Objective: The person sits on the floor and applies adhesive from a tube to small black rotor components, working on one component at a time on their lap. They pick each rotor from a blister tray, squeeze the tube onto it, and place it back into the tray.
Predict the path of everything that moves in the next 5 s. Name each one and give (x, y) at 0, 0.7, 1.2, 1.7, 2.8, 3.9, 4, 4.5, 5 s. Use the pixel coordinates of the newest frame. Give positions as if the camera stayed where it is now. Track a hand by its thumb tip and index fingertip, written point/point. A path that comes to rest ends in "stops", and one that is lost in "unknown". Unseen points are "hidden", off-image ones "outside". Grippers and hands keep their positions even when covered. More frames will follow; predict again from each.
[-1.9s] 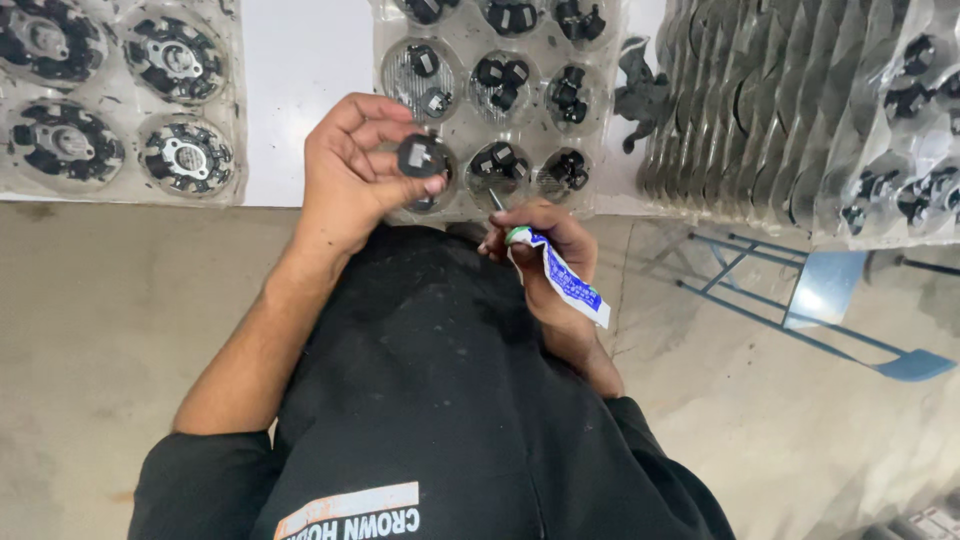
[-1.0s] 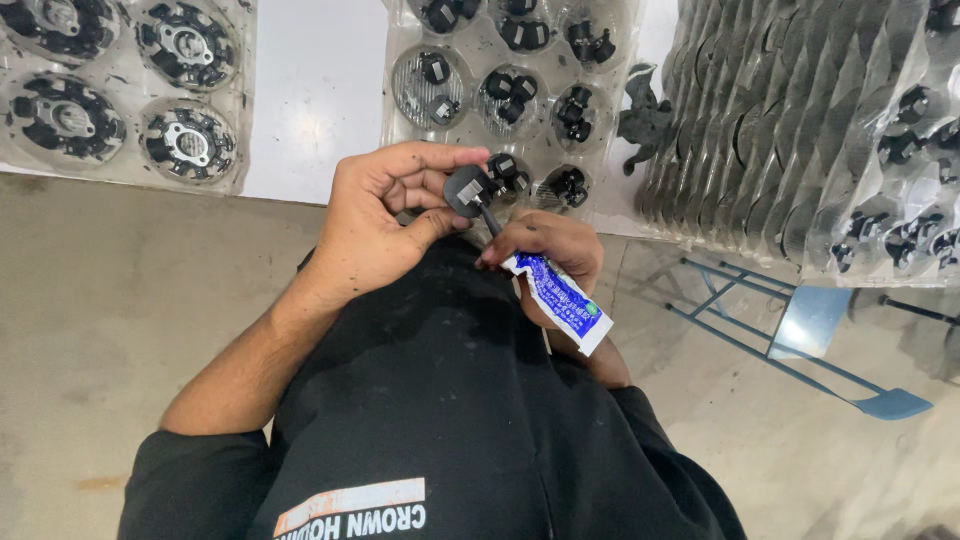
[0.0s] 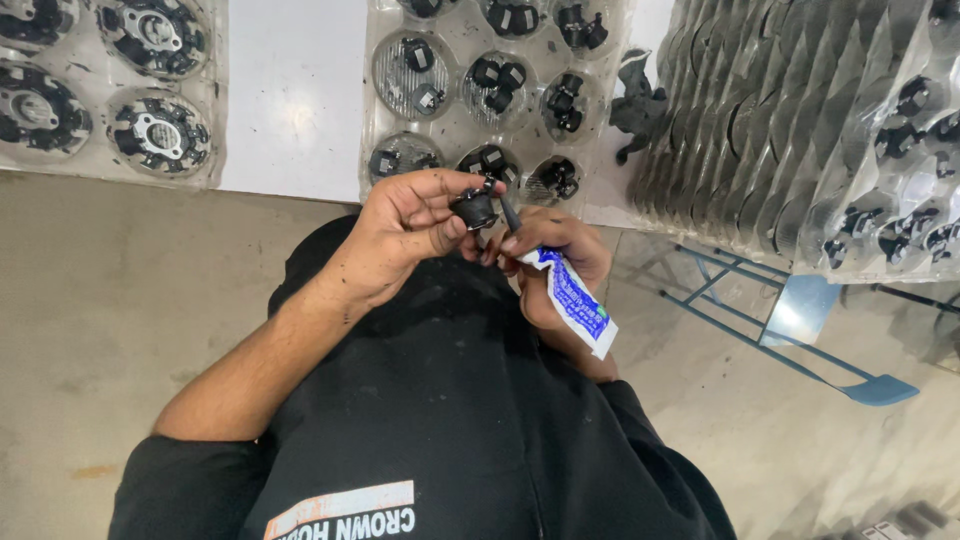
blue and white adhesive tube: (570, 294) (557, 281) (600, 246) (607, 252) (571, 260) (564, 298) (566, 299) (559, 297) (572, 278)
small black rotor: (475, 207) (468, 206) (416, 103) (381, 80) hidden (388, 73) stops
small black rotor: (418, 56) (418, 56) (418, 56) (418, 56) (441, 86) (483, 199) (483, 198) (479, 191) (481, 188)
left hand: (463, 225)/(486, 182) (454, 214)/(486, 191) (417, 132)/(410, 86) (377, 100)/(361, 77) (442, 106)/(425, 58) (471, 221)/(502, 167) (471, 223)/(502, 168) (470, 221)/(497, 162) (476, 210)/(498, 164)
right hand: (514, 241)/(512, 245) (509, 232)/(494, 236) (554, 209)/(540, 197) (571, 214)/(559, 200) (529, 215)/(537, 199) (493, 274)/(514, 256) (492, 279)/(515, 259) (488, 273)/(511, 256) (500, 248)/(516, 229)

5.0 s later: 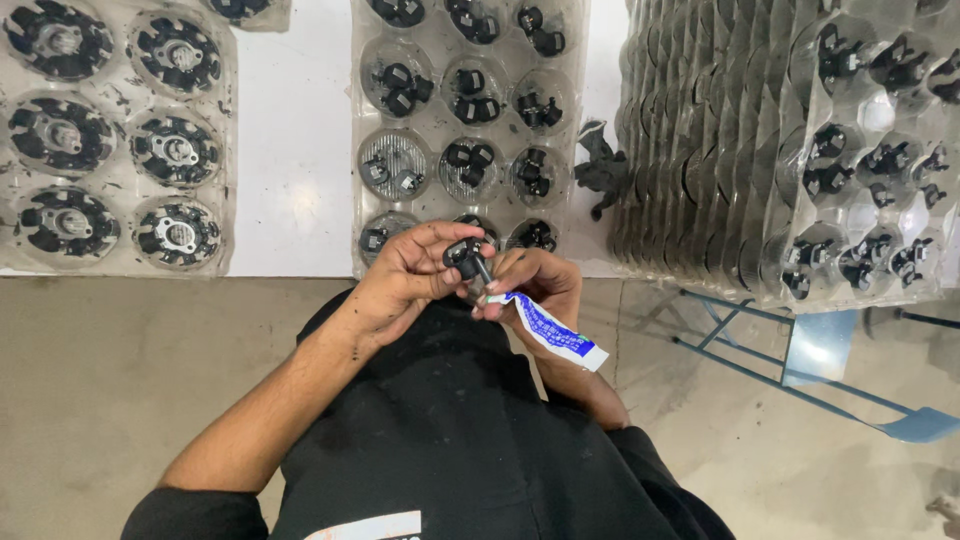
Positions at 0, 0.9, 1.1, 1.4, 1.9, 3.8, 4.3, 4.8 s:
blue and white adhesive tube: (550, 330) (544, 327) (540, 323) (537, 321) (543, 297) (580, 291) (571, 361) (546, 388)
small black rotor: (463, 256) (465, 269) (464, 269) (461, 265) (413, 185) hidden hidden hidden
small black rotor: (410, 180) (410, 180) (410, 180) (410, 180) hidden hidden (483, 246) (478, 282)
left hand: (460, 276)/(477, 235) (454, 276)/(481, 255) (450, 270)/(481, 256) (444, 267)/(479, 254) (414, 206)/(415, 171) unknown
right hand: (483, 308)/(496, 290) (498, 291)/(489, 293) (501, 291)/(488, 291) (500, 287)/(487, 287) (503, 263)/(494, 262) (553, 267)/(543, 254) (525, 320)/(528, 310) (493, 353)/(508, 338)

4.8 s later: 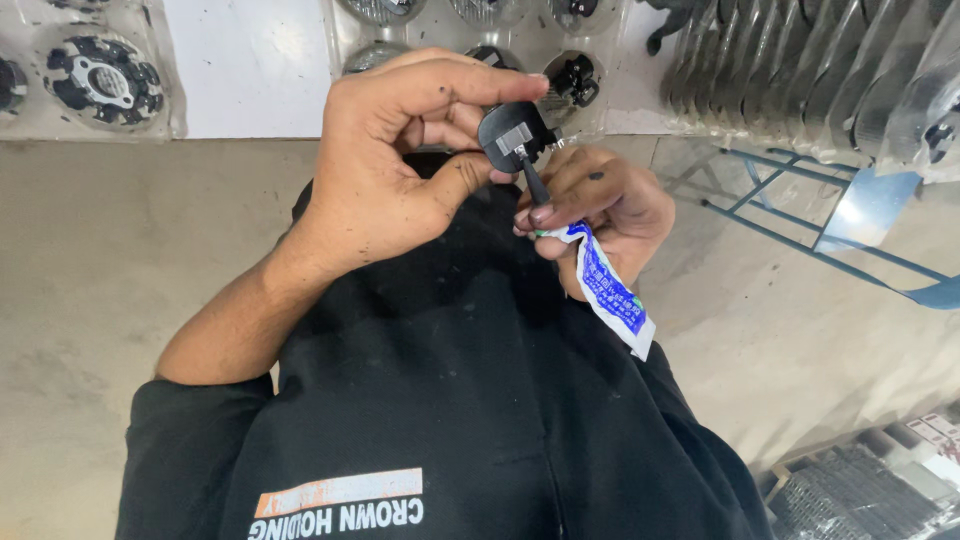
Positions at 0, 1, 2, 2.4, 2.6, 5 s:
blue and white adhesive tube: (602, 283) (587, 286) (607, 277) (604, 266) (604, 267) (781, 194)
small black rotor: (514, 137) (501, 132) (495, 167) (492, 166) (494, 166) hidden
left hand: (494, 151)/(518, 102) (489, 158)/(512, 93) (469, 180)/(518, 139) stops
right hand: (532, 239)/(551, 217) (521, 241)/(540, 220) (537, 213)/(541, 216) (533, 203)/(538, 214) (538, 204)/(537, 212) (743, 155)/(730, 147)

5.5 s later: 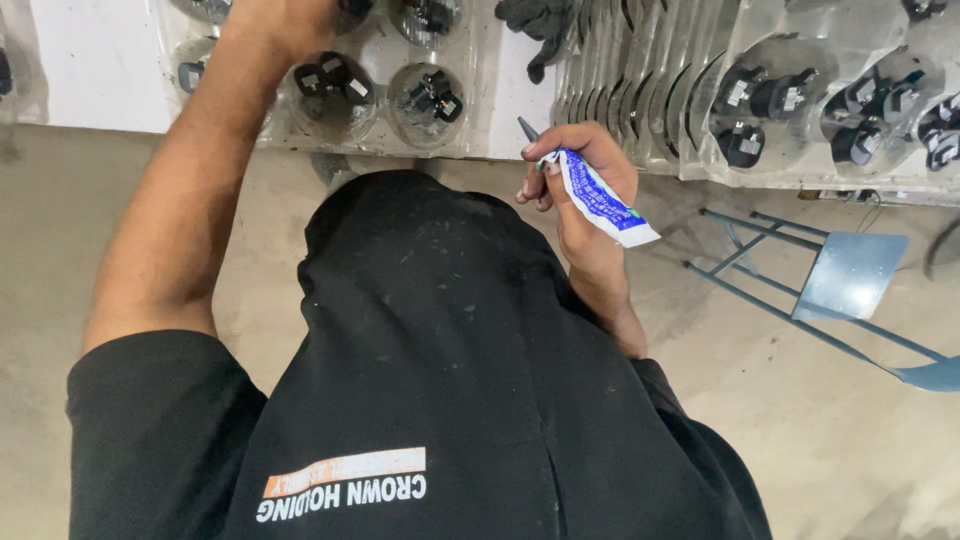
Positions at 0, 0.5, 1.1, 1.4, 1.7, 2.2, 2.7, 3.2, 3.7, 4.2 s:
blue and white adhesive tube: (595, 193) (593, 174) (581, 225) (574, 246) (574, 246) (559, 269) (552, 271) (585, 203) (573, 199) (577, 237)
small black rotor: hidden hidden (416, 125) (442, 151) (453, 156) (464, 162) (451, 152) (444, 149) (447, 143) (469, 168)
right hand: (550, 156)/(539, 150) (551, 148)/(530, 141) (523, 189)/(512, 192) (514, 217)/(504, 218) (510, 214)/(496, 217) (502, 227)/(497, 230) (503, 216)/(493, 228) (541, 172)/(525, 152) (524, 175)/(526, 150) (511, 202)/(534, 186)

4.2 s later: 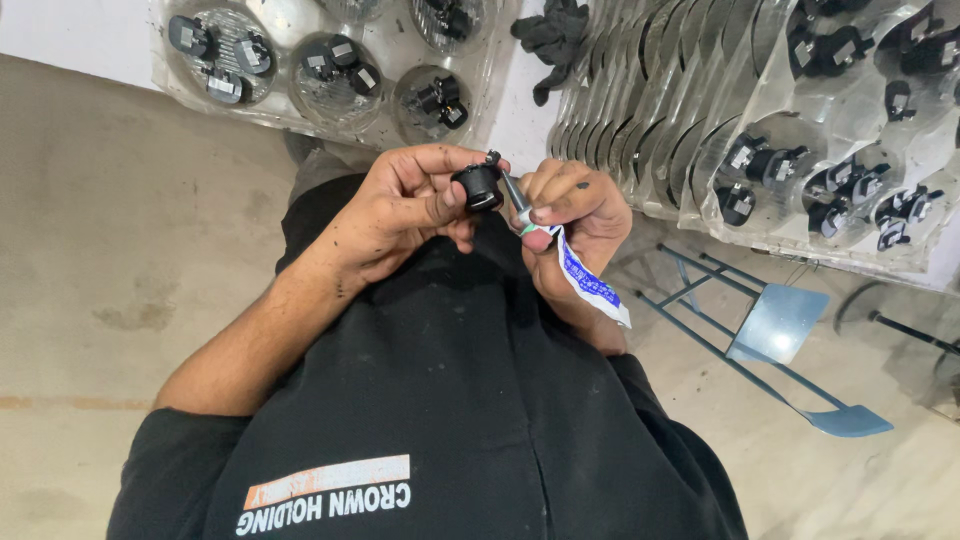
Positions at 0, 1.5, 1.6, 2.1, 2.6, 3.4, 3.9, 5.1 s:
blue and white adhesive tube: (581, 273) (573, 262) (573, 268) (552, 268) (535, 263) (438, 234) (437, 246) (461, 198)
small black rotor: (478, 186) (469, 187) (470, 191) (467, 194) (450, 183) (325, 121) (327, 18) hidden
left hand: (460, 190)/(494, 165) (448, 188)/(482, 173) (449, 192)/(482, 179) (445, 195)/(480, 178) (428, 183)/(464, 167) (269, 113)/(354, 104) (324, 41)/outside outside
right hand: (522, 229)/(544, 216) (525, 214)/(511, 223) (519, 220)/(508, 229) (503, 219)/(492, 230) (486, 216)/(477, 227) (383, 190)/(374, 190) (408, 189)/(401, 181) (427, 140)/(412, 122)

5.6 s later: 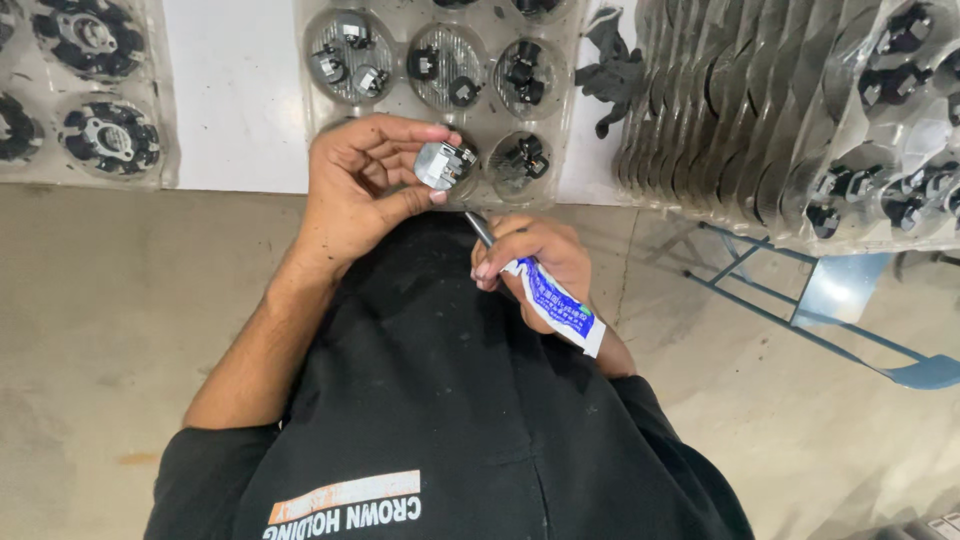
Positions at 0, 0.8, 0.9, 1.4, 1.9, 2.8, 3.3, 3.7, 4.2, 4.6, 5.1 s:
blue and white adhesive tube: (552, 300) (478, 322) (476, 322) (466, 328) (465, 327) (497, 292) (448, 347) (440, 340) (447, 328) (505, 323) (502, 328)
small black rotor: (439, 165) (378, 230) (376, 232) (370, 228) (372, 218) (376, 204) (377, 209) (384, 215) (381, 208) (396, 234) (410, 245)
left hand: (442, 189)/(438, 129) (385, 251)/(388, 196) (382, 252)/(385, 198) (380, 250)/(381, 193) (381, 240)/(385, 186) (389, 233)/(388, 171) (391, 230)/(388, 174) (384, 232)/(396, 182) (388, 224)/(394, 178) (393, 252)/(426, 208) (401, 258)/(432, 220)
right hand: (502, 255)/(492, 259) (426, 282)/(419, 291) (425, 284)/(416, 293) (417, 285)/(406, 296) (421, 282)/(410, 293) (449, 250)/(443, 241) (403, 284)/(403, 292) (394, 304)/(391, 289) (403, 282)/(399, 284) (457, 282)/(439, 273) (456, 274)/(447, 285)

